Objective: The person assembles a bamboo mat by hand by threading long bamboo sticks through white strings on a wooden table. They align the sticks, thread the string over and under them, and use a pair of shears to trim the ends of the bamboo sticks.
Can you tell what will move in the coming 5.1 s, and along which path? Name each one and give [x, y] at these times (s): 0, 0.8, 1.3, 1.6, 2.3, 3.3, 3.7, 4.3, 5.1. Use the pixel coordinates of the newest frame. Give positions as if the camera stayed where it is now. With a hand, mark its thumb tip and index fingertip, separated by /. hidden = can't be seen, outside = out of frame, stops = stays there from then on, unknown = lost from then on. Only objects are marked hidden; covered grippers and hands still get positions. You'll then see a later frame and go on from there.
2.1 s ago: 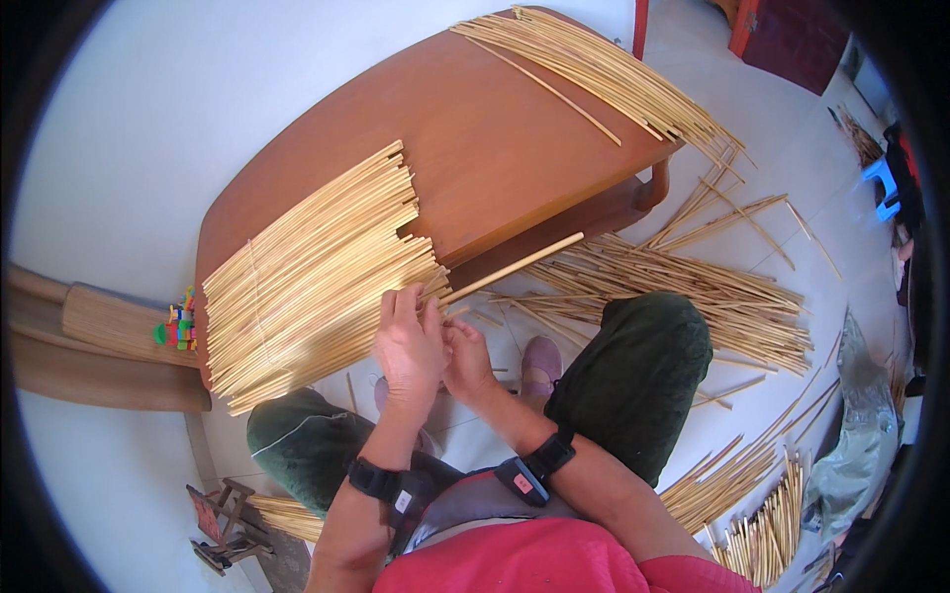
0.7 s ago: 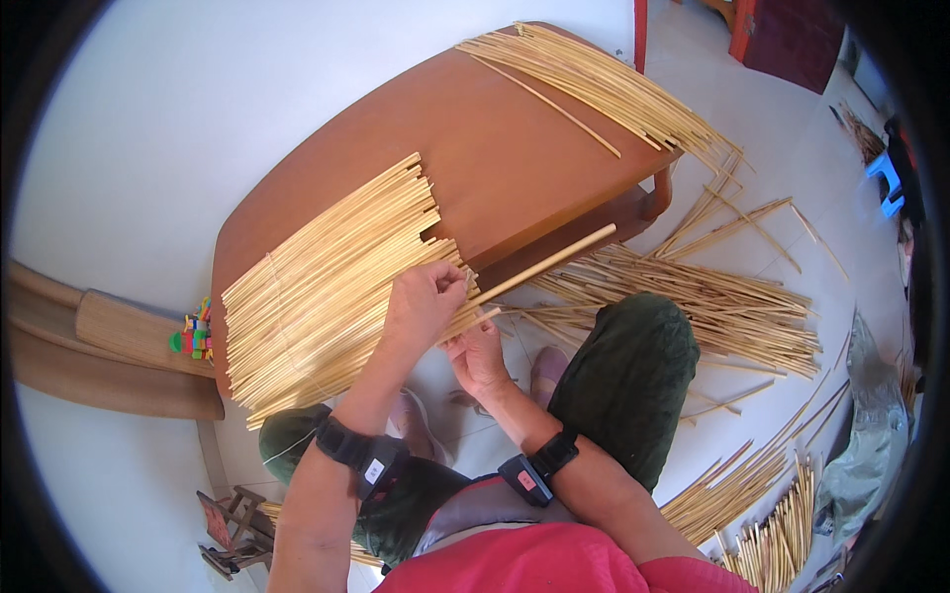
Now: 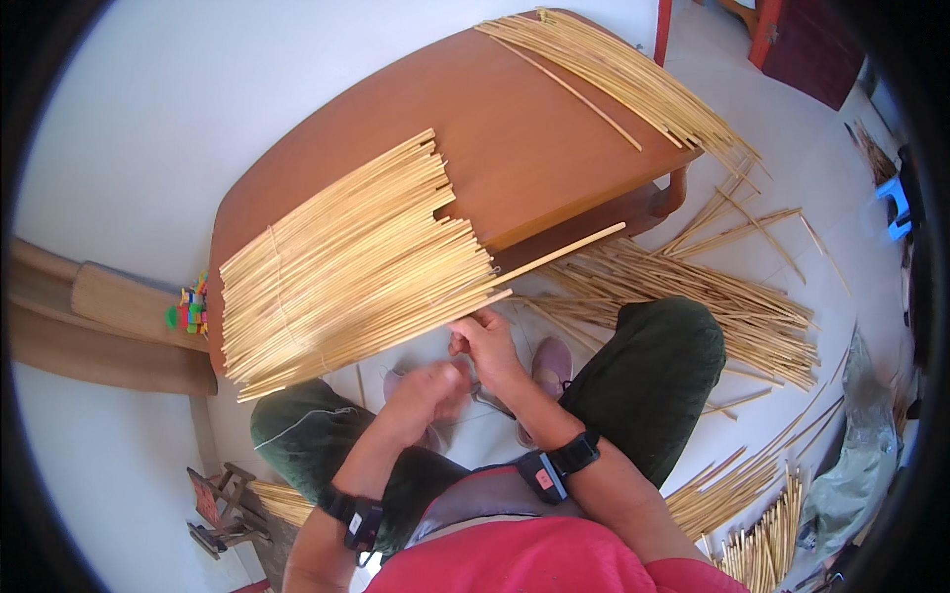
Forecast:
bamboo stick mat: [349, 262] [346, 279] [342, 284] [342, 285] [349, 281] [350, 280] [328, 269] [310, 250] [322, 249]
needle with white string: hidden [496, 297] [496, 297] [500, 301] [499, 313] hidden hidden [374, 253] [386, 221]
left hand: [468, 383]/[477, 391] [425, 330]/[429, 314] [418, 328]/[424, 310] [419, 331]/[424, 313] [426, 334]/[430, 321] [450, 364]/[452, 350] [415, 309]/[405, 282] [380, 245]/[380, 249] [393, 253]/[391, 240]
right hand: [452, 319]/[451, 317] [490, 346]/[488, 343] [522, 329]/[521, 323] [553, 305]/[547, 297] [552, 306]/[553, 305] [478, 313]/[478, 300] [451, 277]/[452, 269] [399, 255]/[422, 257] [409, 220]/[419, 228]

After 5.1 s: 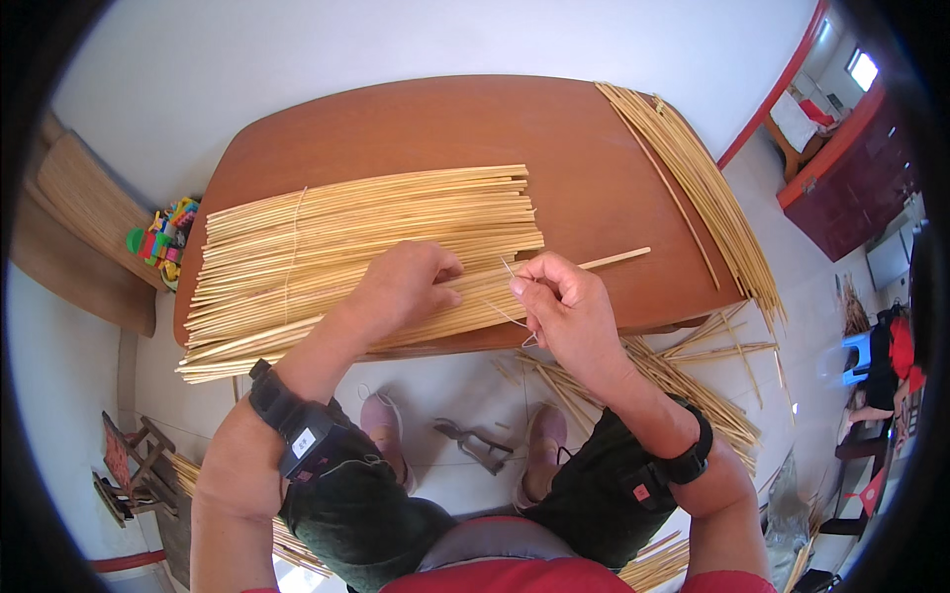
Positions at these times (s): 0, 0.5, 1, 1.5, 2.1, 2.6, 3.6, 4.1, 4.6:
needle with white string: [518, 292] [484, 294] [442, 357] [472, 344] [461, 328] [517, 353] [473, 331] [489, 331] [493, 324]
left hand: [455, 299]/[453, 279] [470, 290]/[448, 323] [460, 306]/[451, 307] [455, 296]/[452, 288] [445, 288]/[444, 282] [440, 287]/[434, 289] [453, 299]/[457, 274] [454, 295]/[459, 280] [460, 288]/[461, 279]
right hand: [516, 285]/[518, 295] [487, 347]/[473, 342] [470, 429]/[464, 421] [494, 295]/[495, 288] [465, 307]/[464, 294] [554, 390]/[565, 388] [473, 319]/[484, 314] [498, 309]/[502, 310] [502, 315]/[509, 318]

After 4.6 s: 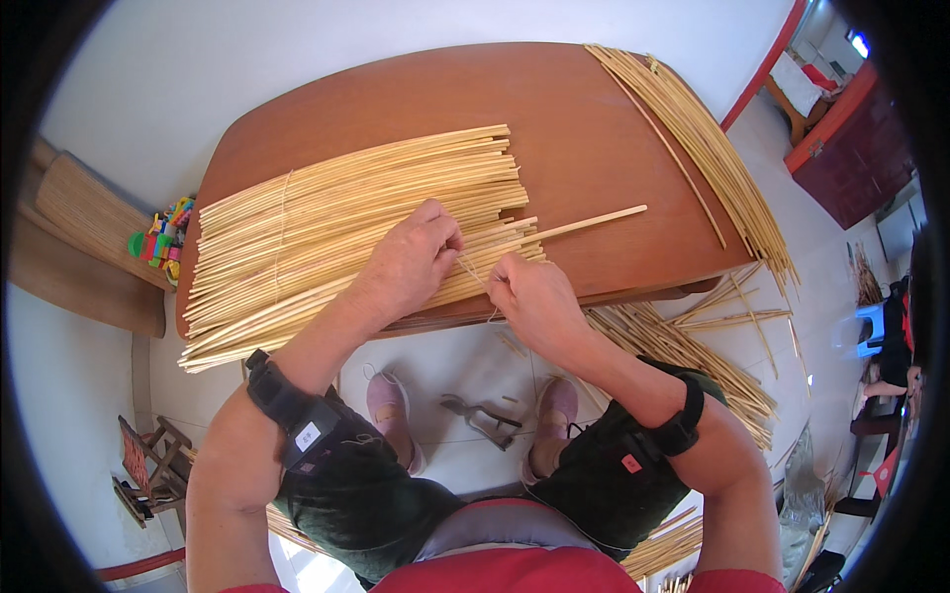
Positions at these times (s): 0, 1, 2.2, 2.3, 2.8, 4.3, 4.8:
needle with white string: [487, 292] [520, 307] [536, 322] [535, 322] [549, 349] [503, 353] [449, 294]
left hand: [449, 257]/[450, 247] [456, 261]/[448, 248] [460, 259]/[447, 246] [462, 261]/[449, 246] [459, 264]/[447, 246] [450, 281]/[442, 289] [443, 294]/[450, 302]
right hand: [494, 282]/[503, 286] [530, 300]/[537, 301] [540, 315]/[544, 326] [540, 315]/[544, 327] [556, 340]/[562, 354] [518, 377]/[523, 380] [510, 337]/[510, 331]

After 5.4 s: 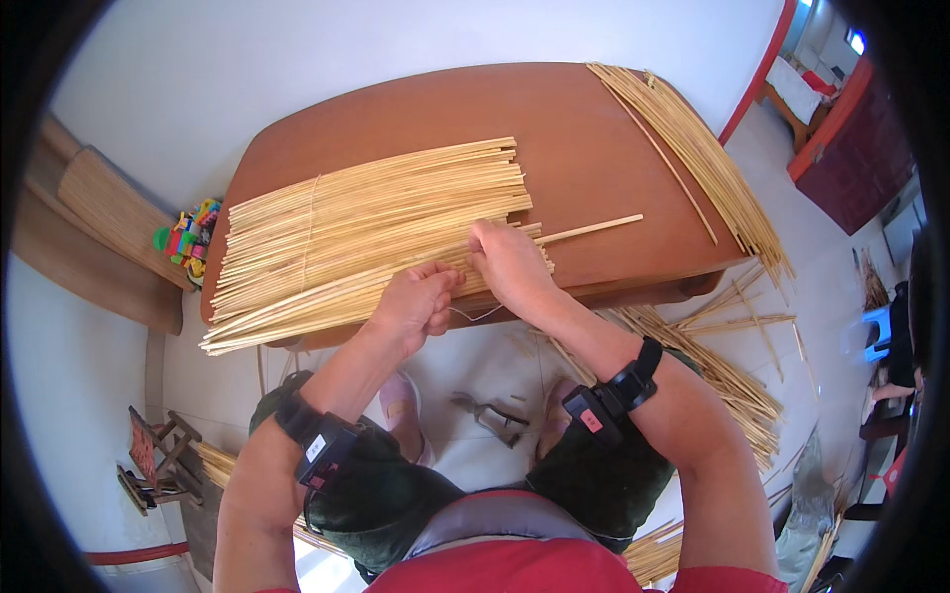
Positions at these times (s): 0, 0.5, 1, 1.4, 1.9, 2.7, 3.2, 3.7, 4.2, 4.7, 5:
metal pruning shears: [490, 415] [490, 415] [490, 415] [477, 412] [479, 413] [490, 309] [469, 298] [508, 300] [467, 301] [529, 265] [518, 395]
needle with white string: [472, 313] [494, 319] [440, 310] [448, 306] [442, 302] [442, 294] [448, 296] [432, 301] [437, 297] [437, 300] [437, 329]
left hand: [458, 275]/[459, 278] [461, 276]/[474, 283] [438, 286]/[440, 290] [441, 288]/[441, 295] [442, 282]/[446, 289] [449, 265]/[454, 274] [455, 274]/[456, 280] [443, 268]/[444, 277] [443, 271]/[445, 279] [443, 287]/[443, 294] [430, 338]/[429, 347]
right hand: [478, 248]/[481, 247] [489, 272]/[491, 269] [492, 359]/[500, 358] [484, 421]/[488, 408] [483, 419]/[486, 417] [493, 324]/[502, 339] [472, 312]/[487, 337] [512, 308]/[521, 331] [467, 313]/[485, 336] [524, 275]/[524, 304] [518, 407]/[537, 416]

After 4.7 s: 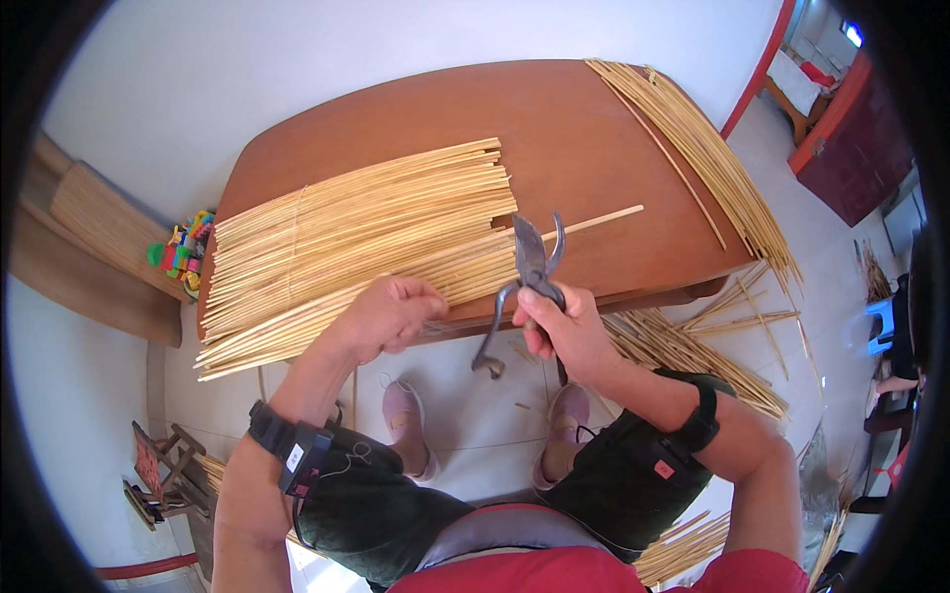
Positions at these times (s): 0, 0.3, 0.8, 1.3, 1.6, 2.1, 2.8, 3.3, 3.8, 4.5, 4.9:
bamboo stick mat: [364, 246] [364, 246] [364, 246] [364, 246] [364, 246] [364, 246] [357, 247] [361, 219] [389, 232] [383, 246] [402, 240]
metal pruning shears: [530, 282] [520, 411] [488, 415] [484, 437] stops
needle with white string: [433, 319] [434, 351] [436, 356] [446, 392] [474, 417] [492, 437] [485, 404] [473, 360] [531, 288] [531, 296] [524, 331]
left hand: [440, 305]/[440, 313] [427, 361]/[427, 369] [428, 357]/[436, 369] [438, 399]/[447, 401] [473, 419]/[482, 423] [483, 433]/[493, 436] [371, 317]/[360, 277] [426, 251]/[421, 242] [376, 273]/[389, 262] [456, 525]/[469, 508] [427, 357]/[419, 307]
right hand: [525, 294]/[525, 323] [521, 424]/[541, 431] [489, 430]/[499, 423] [465, 406]/[462, 407] [483, 431]/[484, 428] [508, 428]/[510, 431] [478, 384]/[495, 386] [469, 306]/[480, 312] [523, 229]/[534, 238] [530, 226]/[538, 236] [512, 304]/[521, 293]

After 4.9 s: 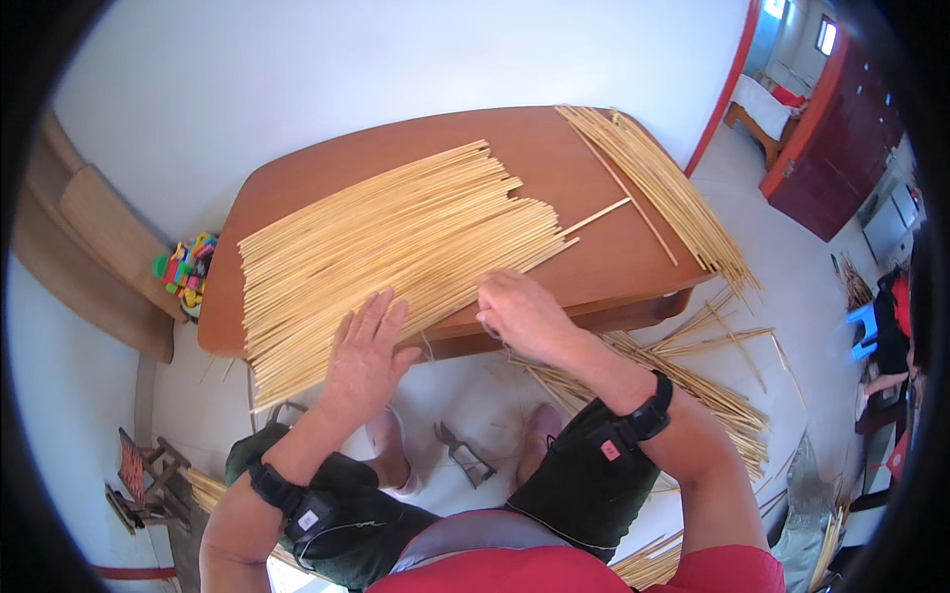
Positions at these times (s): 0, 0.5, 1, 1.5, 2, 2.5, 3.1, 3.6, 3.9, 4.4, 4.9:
bamboo stick mat: [393, 258] [409, 241] [403, 243] [401, 235] [394, 244] [374, 254] [367, 243] [357, 249] stops
needle with white string: [496, 338] hidden hidden hidden hidden hidden hidden hidden [387, 556] [342, 539] [340, 514]
left hand: [412, 358]/[405, 315] [410, 238]/[391, 210] [429, 218]/[411, 193] unknown
right hand: [485, 315]/[493, 306] [461, 292]/[462, 284] [446, 284]/[449, 265] [443, 289]/[443, 274] [423, 298]/[425, 284] [437, 290]/[443, 275] [427, 272]/[431, 258] [366, 394]/[370, 392] [379, 568]/[377, 544] [348, 518]/[371, 507] [332, 515]/[359, 512]

